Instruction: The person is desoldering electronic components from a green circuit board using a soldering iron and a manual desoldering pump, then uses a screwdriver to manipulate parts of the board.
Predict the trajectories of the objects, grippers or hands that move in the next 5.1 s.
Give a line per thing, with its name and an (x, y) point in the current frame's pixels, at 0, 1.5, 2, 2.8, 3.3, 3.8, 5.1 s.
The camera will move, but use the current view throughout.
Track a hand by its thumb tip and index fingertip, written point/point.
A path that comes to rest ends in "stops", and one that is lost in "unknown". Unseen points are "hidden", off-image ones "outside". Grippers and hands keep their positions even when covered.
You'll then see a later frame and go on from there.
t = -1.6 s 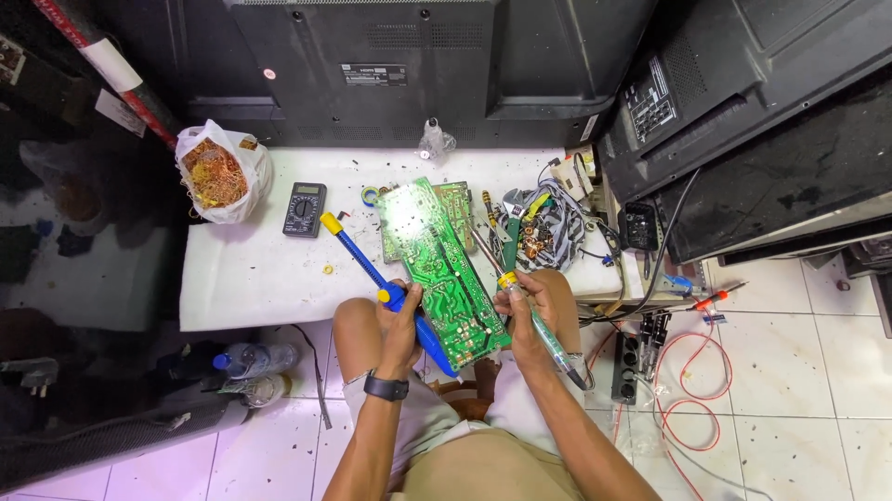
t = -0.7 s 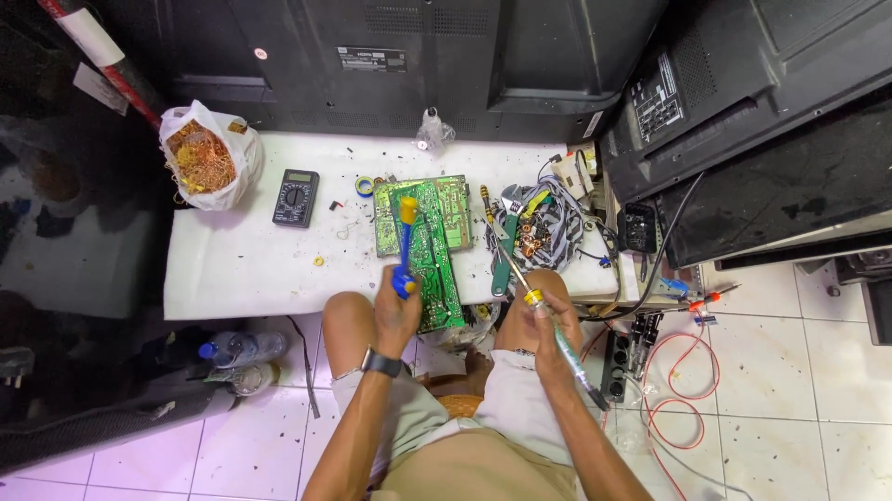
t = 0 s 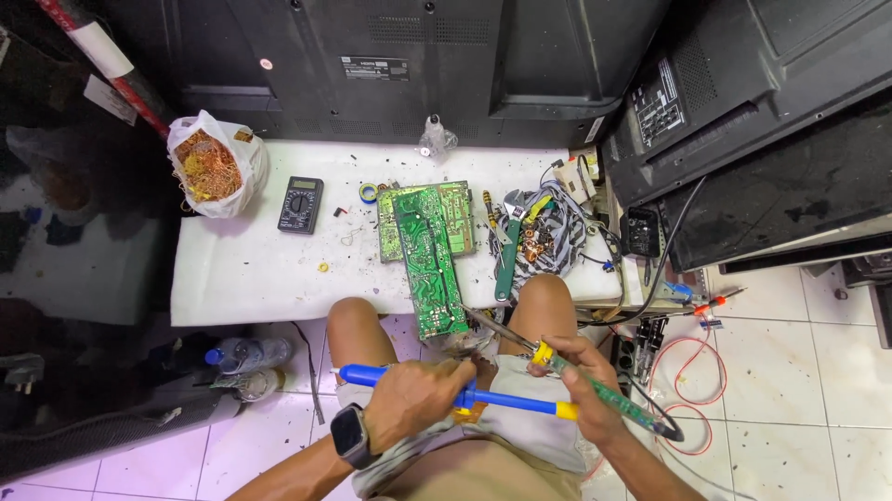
blue and yellow desoldering pump: (457, 394) (414, 301) (380, 266) (379, 280) stops
soldering iron with yellow collar: (560, 366) (544, 284) (479, 296) (469, 298) stops
left hand: (457, 380)/(453, 382) (445, 306)/(430, 293) (406, 253)/(388, 253) (403, 262)/(388, 265) (401, 263)/(386, 267) stops
right hand: (564, 370)/(547, 344) (541, 278)/(537, 260) (471, 292)/(476, 279) (461, 295)/(465, 282) stops

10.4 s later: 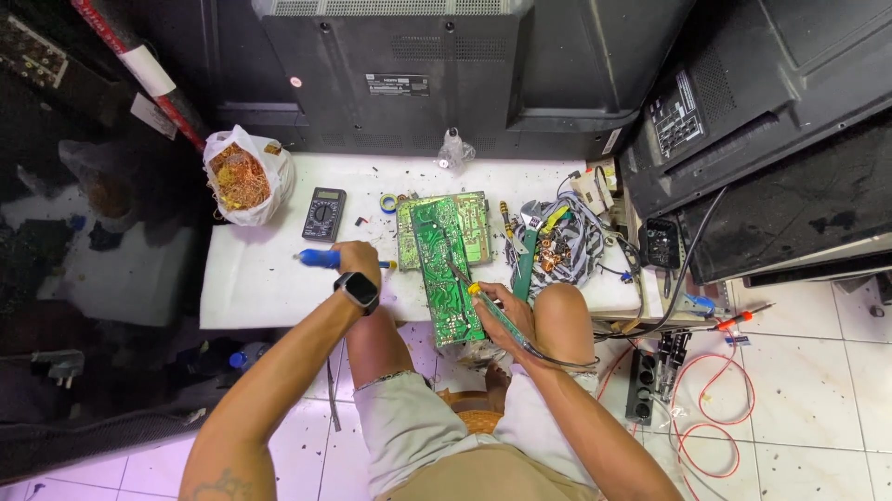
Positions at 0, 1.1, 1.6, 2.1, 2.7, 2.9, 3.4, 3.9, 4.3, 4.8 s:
blue and yellow desoldering pump: (339, 260) (332, 271) (378, 241) (404, 265) (400, 271) (400, 271) (392, 271) (391, 273) (393, 272) (395, 251)
left hand: (354, 269)/(358, 270) (333, 281)/(329, 269) (403, 234)/(386, 229) (429, 252)/(412, 253) (425, 254)/(410, 255) (424, 255)/(409, 256) (416, 255)/(401, 257) (415, 255)/(400, 257) (415, 256)/(402, 258) (418, 245)/(401, 237)

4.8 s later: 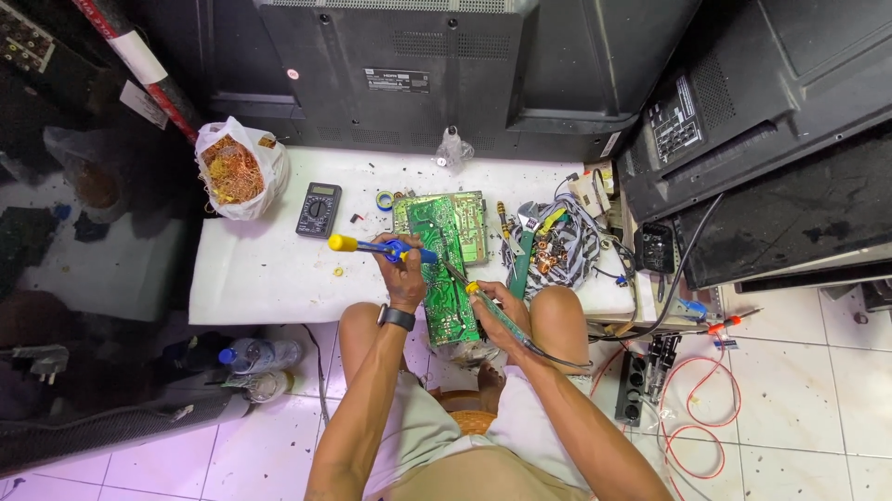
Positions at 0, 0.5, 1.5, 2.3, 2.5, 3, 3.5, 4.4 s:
long green circuit board: (443, 271) (443, 271) (443, 271) (440, 274) (441, 275) (441, 273) (449, 285) (427, 294)
blue and yellow desoldering pump: (392, 250) (396, 245) (384, 300) (408, 328) (410, 330) (411, 325) (415, 277) (385, 311)
soldering iron with yellow collar: (484, 299) (483, 301) (492, 305) (522, 294) (508, 296) (521, 298) (526, 294) (473, 264)
left hand: (415, 245)/(398, 237) (418, 242)/(403, 232) (402, 286)/(398, 295) (432, 322)/(419, 326) (434, 324)/(422, 329) (434, 322)/(418, 324) (440, 280)/(425, 285) (419, 311)/(407, 318)
right hand: (477, 299)/(479, 285) (476, 301)/(478, 286) (486, 302)/(489, 287) (510, 290)/(515, 270) (493, 295)/(498, 276) (507, 299)/(515, 280) (516, 295)/(522, 276) (444, 279)/(459, 245)

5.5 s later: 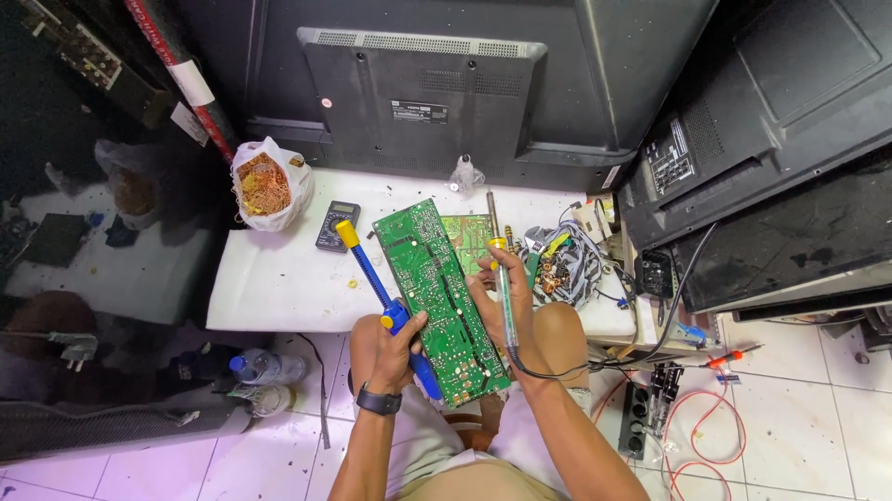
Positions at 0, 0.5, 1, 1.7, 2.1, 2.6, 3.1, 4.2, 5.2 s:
long green circuit board: (440, 302) (445, 301) (458, 291) (449, 284) stops
blue and yellow desoldering pump: (393, 315) (398, 309) (422, 294) (453, 314) (483, 357) (485, 376) (477, 394) (477, 416) (467, 362)
soldering iron with yellow collar: (502, 267) (494, 272) (526, 308) (550, 304) (595, 314) (563, 345) (548, 368) (545, 391) (591, 315)
left hand: (427, 313)/(412, 323) (429, 311)/(414, 320) (445, 295)/(435, 300) (464, 328)/(460, 305) (480, 365)/(484, 346) (492, 372)/(489, 365) (504, 422)/(483, 383) (495, 406)/(495, 404) (471, 374)/(473, 343)
right hand: (470, 280)/(490, 247) (464, 288)/(484, 256) (511, 307)/(511, 295) (535, 302)/(536, 289) (591, 322)/(590, 306) (558, 361)/(552, 342) (548, 391)/(536, 362) (545, 421)/(533, 389) (598, 320)/(587, 302)

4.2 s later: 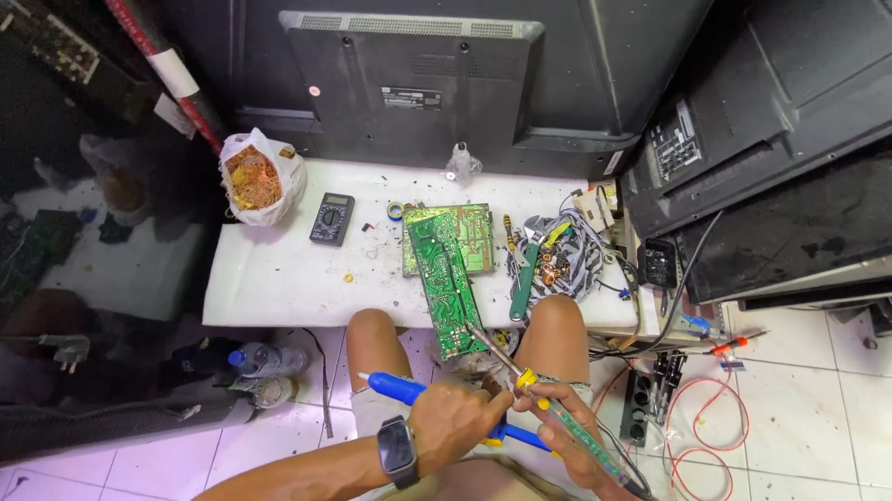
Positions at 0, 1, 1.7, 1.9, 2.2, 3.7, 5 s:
blue and yellow desoldering pump: (474, 417) (464, 361) (398, 283) (400, 288) (402, 291) (403, 296) (398, 267)
soldering iron with yellow collar: (542, 395) (592, 316) (480, 315) stops
left hand: (492, 407)/(492, 406) (468, 374)/(470, 341) (415, 292)/(399, 269) (420, 297)/(402, 273) (423, 303)/(405, 276) (424, 308)/(405, 280) (417, 275)/(400, 253)
right hand: (542, 427)/(531, 393) (598, 321)/(587, 302) (471, 311)/(476, 299) (472, 313)/(477, 302) (470, 317)/(474, 304) (466, 323)/(469, 309) (473, 316)/(475, 302)

